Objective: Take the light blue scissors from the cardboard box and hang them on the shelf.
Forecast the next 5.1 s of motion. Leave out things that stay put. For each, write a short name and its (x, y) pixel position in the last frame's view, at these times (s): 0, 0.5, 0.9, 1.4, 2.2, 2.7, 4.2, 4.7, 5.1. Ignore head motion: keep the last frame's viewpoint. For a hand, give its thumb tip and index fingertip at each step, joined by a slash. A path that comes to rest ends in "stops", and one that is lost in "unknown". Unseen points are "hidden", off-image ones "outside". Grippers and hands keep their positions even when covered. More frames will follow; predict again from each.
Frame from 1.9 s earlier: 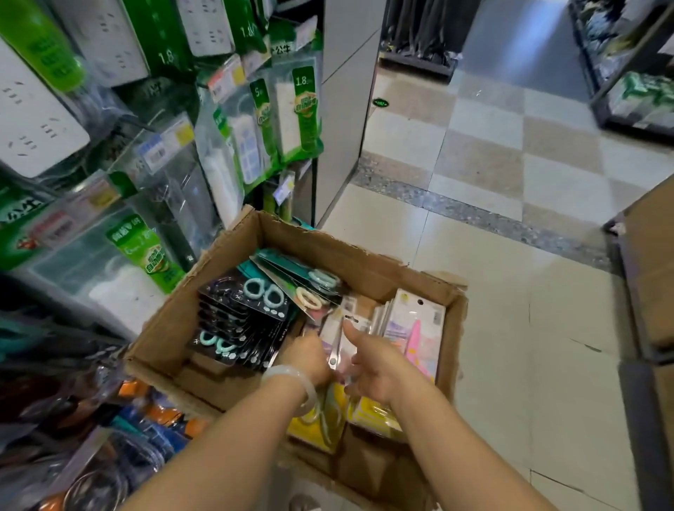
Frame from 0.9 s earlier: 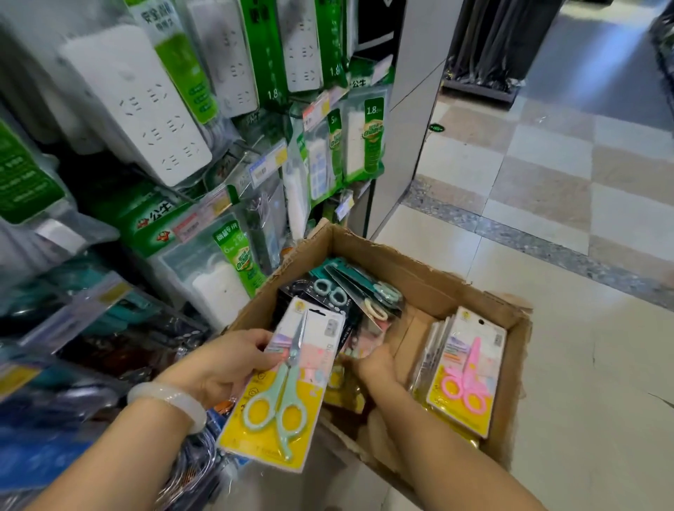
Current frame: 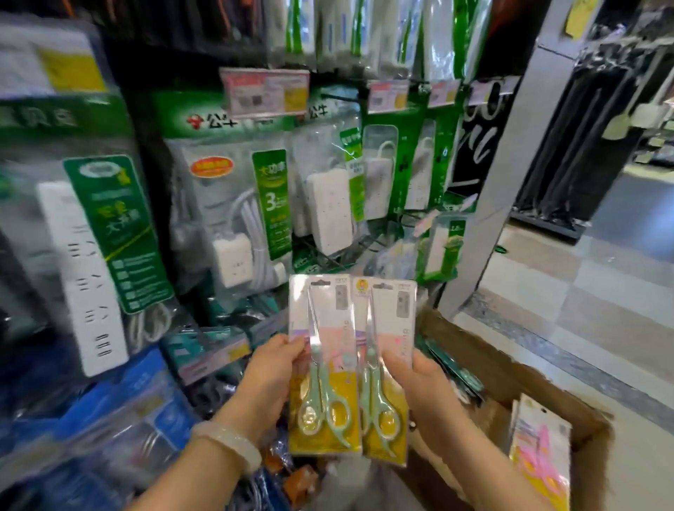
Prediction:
light blue scissors pack: (324, 366) outside outside outside outside outside outside outside outside
light blue scissors pack: (383, 369) (3, 421) outside outside outside outside hidden hidden hidden
left hand: (306, 337)/(317, 345) outside outside outside outside outside outside outside outside
right hand: (378, 347)/(365, 350) outside outside outside outside outside outside outside outside

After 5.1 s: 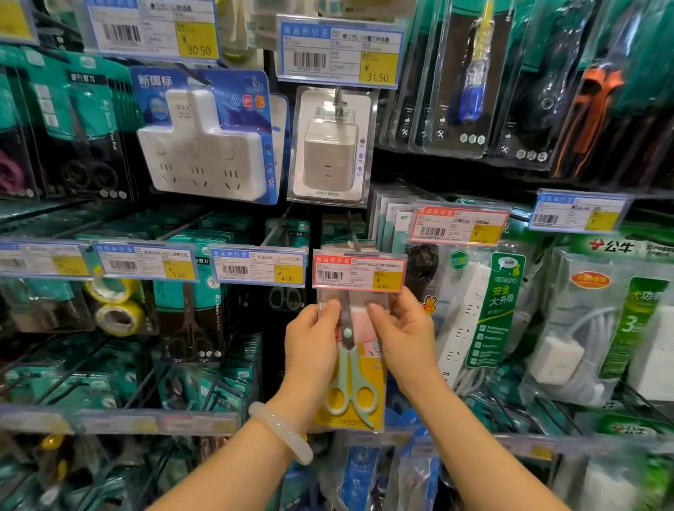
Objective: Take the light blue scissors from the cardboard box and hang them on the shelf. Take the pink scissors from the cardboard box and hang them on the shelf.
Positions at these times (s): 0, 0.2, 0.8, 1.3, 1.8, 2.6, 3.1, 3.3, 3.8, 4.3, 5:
light blue scissors pack: (351, 348) (363, 344) (349, 352) (359, 337) (349, 329) stops
left hand: (335, 298)/(345, 316) (342, 301)/(357, 316) (332, 301)/(342, 324) (336, 296)/(348, 308) (327, 324)/(328, 321) (409, 396)/(407, 358) outside outside outside outside outside
right hand: (369, 304)/(368, 280) (378, 304)/(376, 279) (367, 308)/(368, 282) (362, 315)/(359, 285) (369, 335)/(361, 289) (416, 403)/(410, 382) outside outside outside outside outside

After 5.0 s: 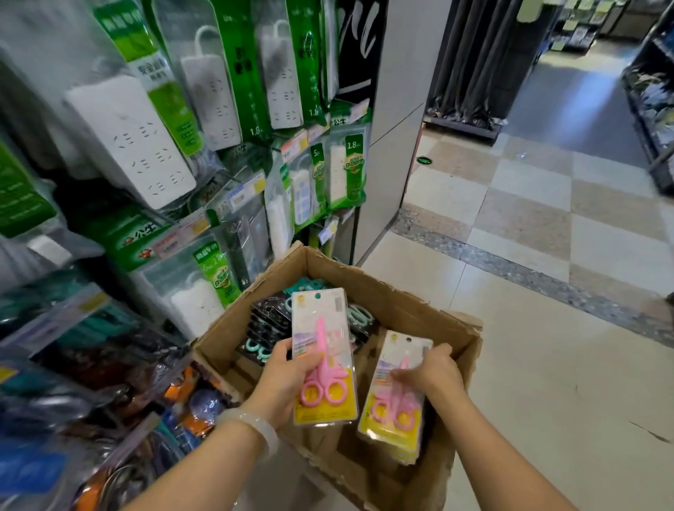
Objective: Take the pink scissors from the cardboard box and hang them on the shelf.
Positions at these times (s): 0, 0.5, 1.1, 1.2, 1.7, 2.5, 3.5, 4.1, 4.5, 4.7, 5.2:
pink scissors pack: (322, 357) (265, 393) hidden hidden hidden hidden hidden hidden hidden hidden hidden
pink scissors pack: (396, 390) (365, 375) hidden hidden hidden hidden hidden hidden hidden hidden hidden
left hand: (321, 355)/(310, 344) (256, 385)/(250, 381) unknown
right hand: (390, 370)/(434, 357) (366, 353)/(370, 345) unknown

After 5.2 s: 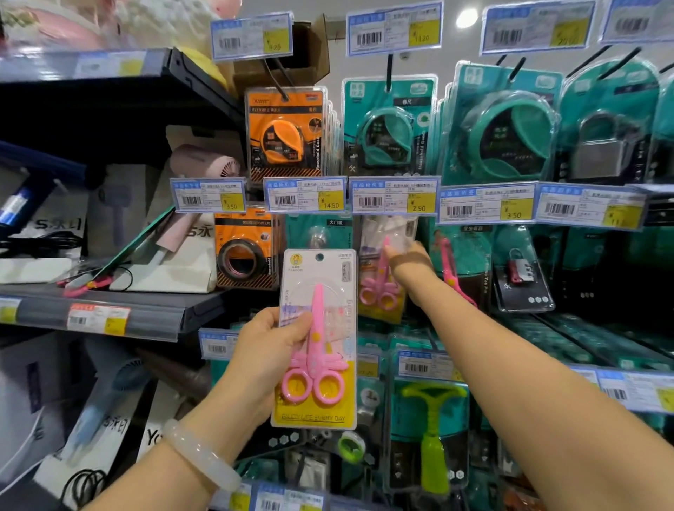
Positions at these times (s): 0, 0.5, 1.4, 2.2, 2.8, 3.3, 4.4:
pink scissors pack: (317, 338) (358, 333) (311, 337) (305, 339) (316, 349) (314, 390) (311, 390)
pink scissors pack: (383, 266) (387, 253) (388, 270) (392, 274) (382, 327) (363, 373) (342, 366)
left hand: (313, 315)/(313, 314) (351, 311)/(346, 307) (303, 315)/(303, 316) (298, 310)/(272, 295) (309, 324)/(316, 302) (354, 342)/(355, 344) (320, 316)/(324, 330)
right hand: (388, 238)/(391, 247) (379, 275)/(382, 268) (406, 247)/(402, 258) (407, 246)/(403, 253) (395, 293)/(384, 300) (370, 356)/(360, 349) (387, 473)/(376, 428)

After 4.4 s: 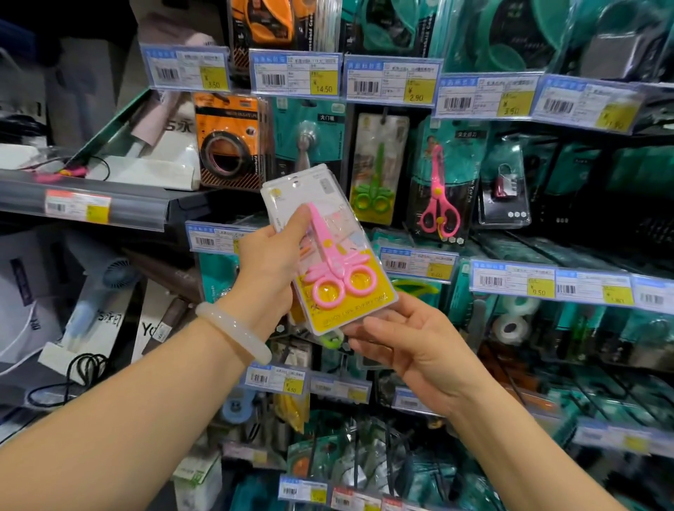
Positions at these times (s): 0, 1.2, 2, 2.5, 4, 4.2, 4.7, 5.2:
pink scissors pack: (298, 274) (313, 215) (315, 238) (318, 215) (322, 173) (328, 179) (308, 192) (297, 217)
pink scissors pack: (329, 249) (363, 274) (361, 275) (365, 256) (377, 172) (385, 173) (384, 175) (380, 177)
left hand: (309, 207)/(312, 220) (327, 202)/(325, 211) (333, 218)/(330, 234) (335, 203)/(329, 210) (342, 157)/(343, 148) (330, 165)/(338, 143) (308, 178)/(310, 152) (297, 196)/(297, 161)
right hand: (363, 330)/(356, 300) (370, 250)/(369, 257) (371, 253)/(364, 251) (373, 234)/(368, 236) (399, 116)/(398, 120) (401, 113)/(402, 116) (398, 115)/(399, 118) (406, 117)/(408, 136)

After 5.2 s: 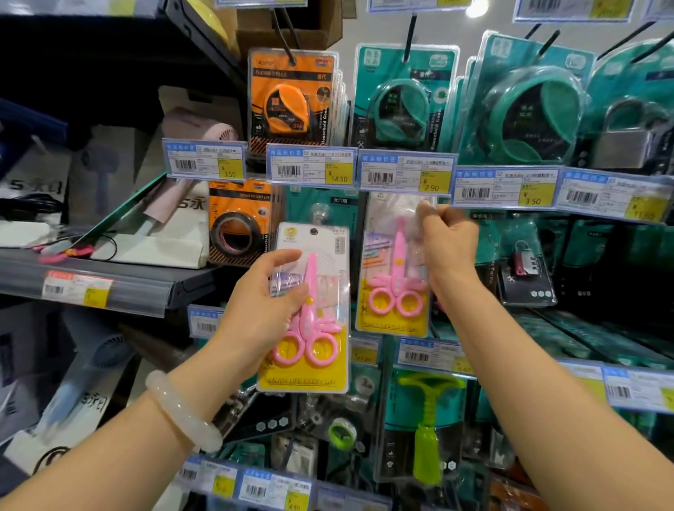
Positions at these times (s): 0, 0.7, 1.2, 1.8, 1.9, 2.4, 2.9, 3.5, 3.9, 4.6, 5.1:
pink scissors pack: (307, 308) (295, 315) (285, 313) (310, 316) (329, 316) (362, 317) (379, 333) (396, 264) (386, 260) (389, 262) (387, 246)
pink scissors pack: (396, 260) (388, 256) (397, 258) (388, 248) (395, 226) (395, 226) (395, 226) hidden hidden hidden hidden
left hand: (308, 284)/(310, 249) (297, 293)/(294, 259) (285, 290)/(282, 258) (307, 295)/(270, 248) (326, 296)/(300, 265) (338, 239)/(339, 247) (353, 238)/(355, 236) (360, 234)/(365, 239) (355, 217)/(363, 232) (360, 229)/(366, 242) (393, 271)/(378, 243)
right hand: (420, 201)/(423, 220) (407, 192)/(429, 215) (397, 191)/(413, 209) (394, 224)/(401, 222) (364, 245)/(363, 248) (364, 269)/(362, 266) (377, 273)/(373, 283) (405, 219)/(404, 217) (394, 207)/(391, 211) (400, 216)/(405, 224) (400, 227)/(406, 237)

